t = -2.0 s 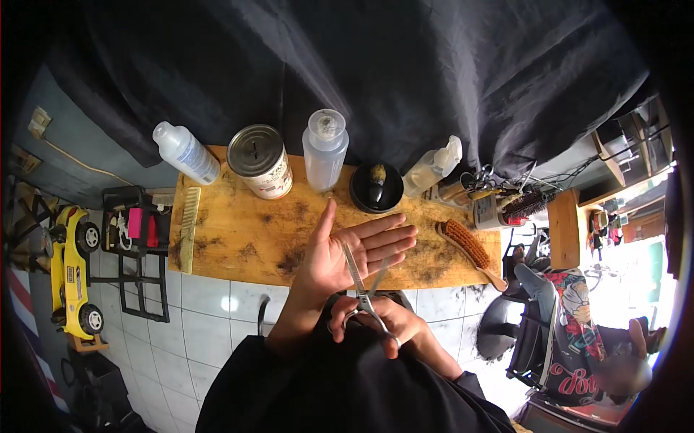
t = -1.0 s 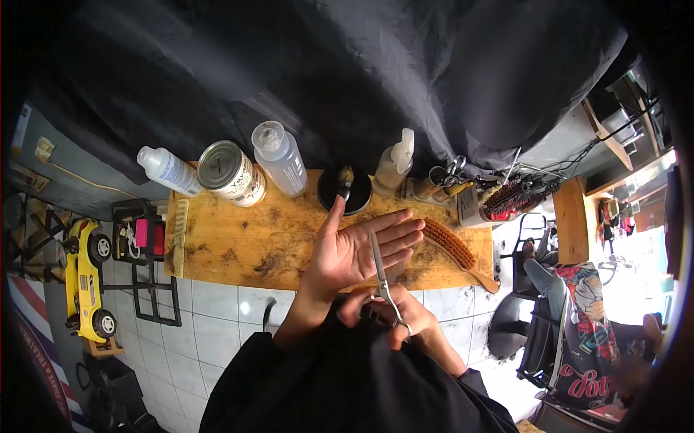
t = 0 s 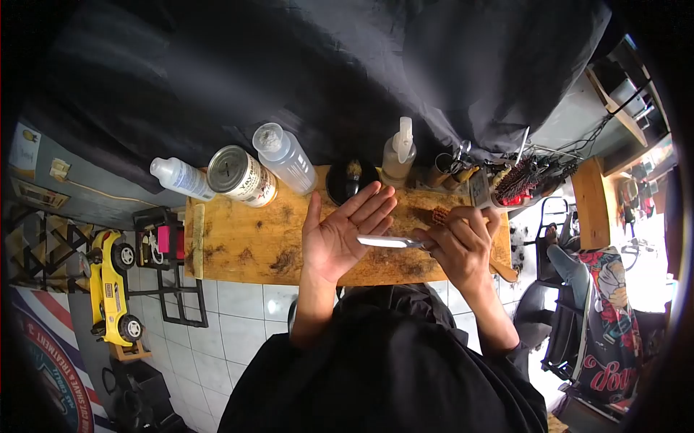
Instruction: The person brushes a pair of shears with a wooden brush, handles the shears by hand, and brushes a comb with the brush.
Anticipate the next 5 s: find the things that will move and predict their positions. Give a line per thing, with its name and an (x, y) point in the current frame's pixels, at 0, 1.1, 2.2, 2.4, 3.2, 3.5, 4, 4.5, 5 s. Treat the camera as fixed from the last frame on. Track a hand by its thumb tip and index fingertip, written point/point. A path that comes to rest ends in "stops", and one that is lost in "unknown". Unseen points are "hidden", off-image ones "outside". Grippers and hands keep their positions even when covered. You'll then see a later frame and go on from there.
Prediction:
silver thinning shears: (408, 242) (400, 239) (403, 248) (408, 248) (403, 293) (413, 288) (424, 285) (427, 282) (427, 276)
right hand: (428, 242)/(430, 214) (416, 251)/(417, 211) (429, 258)/(432, 235) (424, 247)/(435, 235) (423, 351)/(383, 332) (416, 336)/(398, 322) (456, 334)/(409, 327) (451, 332)/(410, 325) (449, 323)/(408, 316)

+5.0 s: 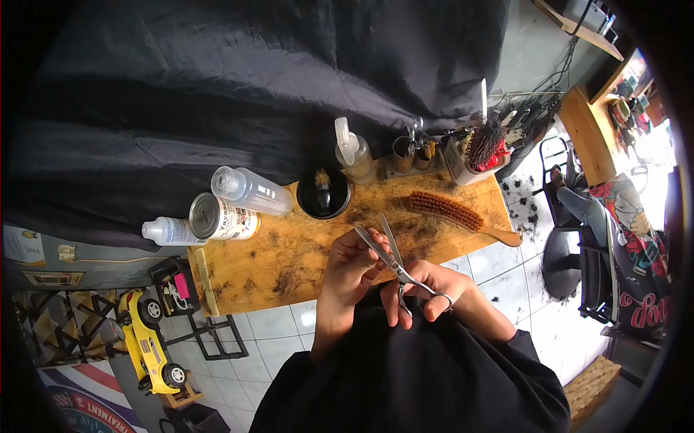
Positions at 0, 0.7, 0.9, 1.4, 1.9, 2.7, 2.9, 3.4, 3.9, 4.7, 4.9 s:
silver thinning shears: (401, 274) (403, 270) (402, 275) (402, 285) (395, 267) (398, 242) (403, 238) (403, 219) (445, 213) (385, 152) (392, 149)
left hand: (372, 255)/(374, 239) (370, 239)/(372, 227) (359, 249)/(366, 227) (338, 217)/(375, 197) (311, 214)/(368, 195) (324, 216)/(374, 199) (401, 248)/(404, 223) (416, 217)/(415, 211) (426, 218)/(432, 198) (395, 151)/(388, 136) (396, 147)/(385, 136)
right hand: (431, 319)/(393, 317) (431, 316)/(396, 315) (428, 319)/(397, 319) (427, 345)/(410, 328) (404, 289)/(401, 253) (414, 255)/(417, 239) (420, 252)/(422, 242) (437, 262)/(436, 231) (452, 234)/(450, 217) (441, 207)/(435, 182) (449, 215)/(443, 194)

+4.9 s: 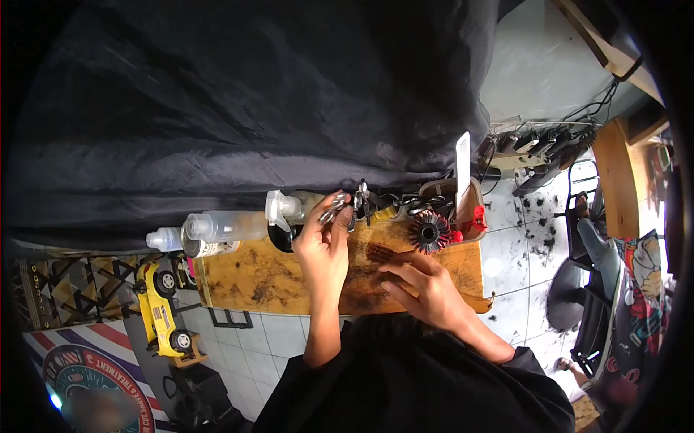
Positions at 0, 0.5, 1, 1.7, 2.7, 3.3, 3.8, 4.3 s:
curved wooden bristle brush: (399, 258) (412, 270) (388, 275) (234, 292) (199, 283) (204, 334) (335, 294) (304, 319)
cream-colored comb: (205, 283) (205, 283) (205, 283) (205, 283) (211, 288) (223, 301) (282, 325) (283, 337)
left hand: (344, 209)/(336, 193) (347, 230)/(328, 215) (324, 261)/(318, 252) (207, 297)/(204, 289) (203, 310)/(210, 318) (210, 327)/(217, 329) (261, 350)/(275, 348) (268, 362)/(281, 359)
right hand: (390, 287)/(387, 266) (425, 295)/(428, 261) (405, 293)/(406, 268) (244, 310)/(232, 290) (200, 305)/(200, 286) (219, 348)/(200, 331) (356, 322)/(342, 299) (332, 341)/(317, 320)

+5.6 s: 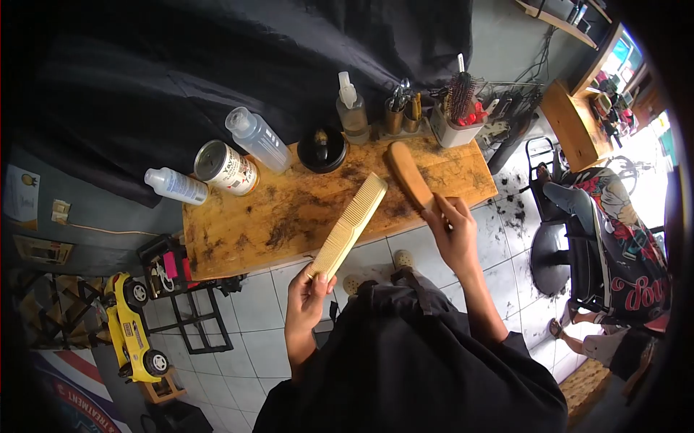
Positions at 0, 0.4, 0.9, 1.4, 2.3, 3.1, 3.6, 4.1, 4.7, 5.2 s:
curved wooden bristle brush: (416, 186) (360, 228) (441, 192) (385, 215) (351, 290) (377, 224) (347, 284) (339, 296) (345, 263) (385, 198)
cream-colored comb: (347, 229) (354, 225) (369, 253) (331, 227) (365, 234) (350, 235) (341, 229) (340, 231) (344, 230) (337, 243)
left hand: (325, 273)/(335, 260) (326, 279)/(337, 270) (326, 282)/(343, 271) (310, 230)/(335, 207) (345, 225)/(376, 229) (334, 222)/(363, 226) (326, 216)/(354, 211) (322, 214)/(352, 216) (327, 221)/(357, 229) (319, 228)/(348, 229)
right hand: (427, 214)/(436, 196) (394, 258)/(394, 233) (420, 219)/(428, 206) (400, 245)/(413, 206) (387, 308)/(369, 280) (399, 250)/(393, 220) (378, 304)/(361, 282) (372, 308)/(354, 285) (375, 286)/(364, 255) (399, 232)/(401, 199)

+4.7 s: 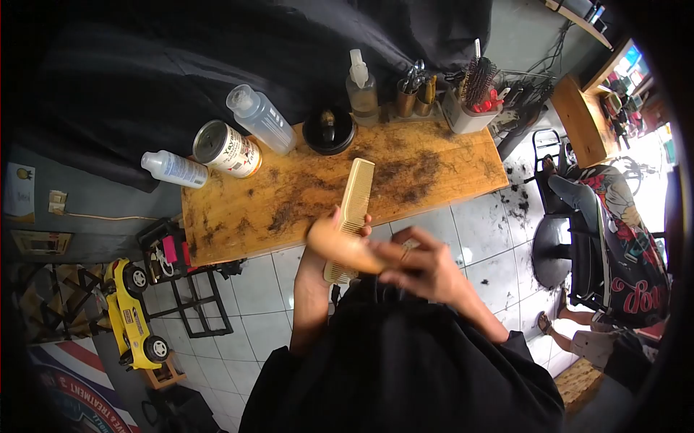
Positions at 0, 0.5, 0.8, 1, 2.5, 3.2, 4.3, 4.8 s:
curved wooden bristle brush: (354, 252) (398, 184) (324, 271) (354, 205) (353, 230) (303, 279) (458, 143) (464, 149)
cream-colored comb: (351, 216) (345, 230) (330, 218) (327, 228) (308, 254) (294, 250) (401, 204) (433, 192)
left hand: (334, 206)/(365, 216) (326, 214)/(356, 215) (314, 211)/(342, 212) (308, 219)/(334, 219) (292, 244)/(320, 245) (273, 248)/(304, 247) (387, 190)/(411, 190) (418, 176)/(438, 174)
right hand: (385, 278)/(375, 245) (410, 221)/(415, 187) (356, 292)/(339, 267) (376, 241)/(372, 210) (364, 266)/(368, 236) (332, 304)/(317, 276) (468, 182)/(471, 151) (479, 185)/(478, 155)

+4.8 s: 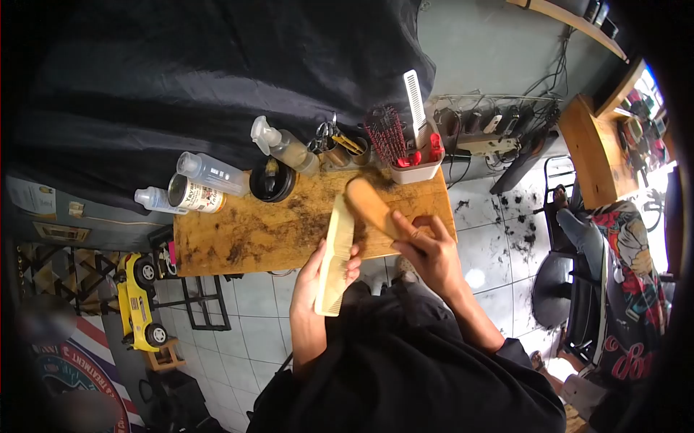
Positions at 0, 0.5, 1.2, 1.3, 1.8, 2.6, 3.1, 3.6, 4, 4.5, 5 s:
curved wooden bristle brush: (377, 212) (328, 264) (285, 277) (293, 236) (289, 273) (299, 220) (298, 232) (279, 280) (300, 253) (308, 255) (265, 255)
cream-colored comb: (335, 257) (319, 264) (282, 256) (285, 276) (295, 269) (257, 297) (262, 294) (269, 291) (246, 282) (272, 284) (276, 318)
left hand: (320, 241)/(347, 237) (299, 254)/(319, 248) (259, 262)/(286, 252) (270, 261)/(289, 254) (280, 253)/(305, 254) (242, 282)/(264, 277) (245, 279)/(269, 273) (249, 276)/(275, 270) (231, 284)/(238, 264) (222, 289)/(195, 288) (274, 296)/(276, 290)
right hand: (393, 253)/(392, 221) (357, 282)/(346, 257) (313, 297)/(296, 269) (319, 260)/(307, 235) (312, 297)/(299, 269) (314, 253)/(310, 226) (311, 257)/(314, 233) (298, 301)/(290, 275) (303, 280)/(319, 265) (309, 285)/(310, 265) (278, 285)/(276, 251)

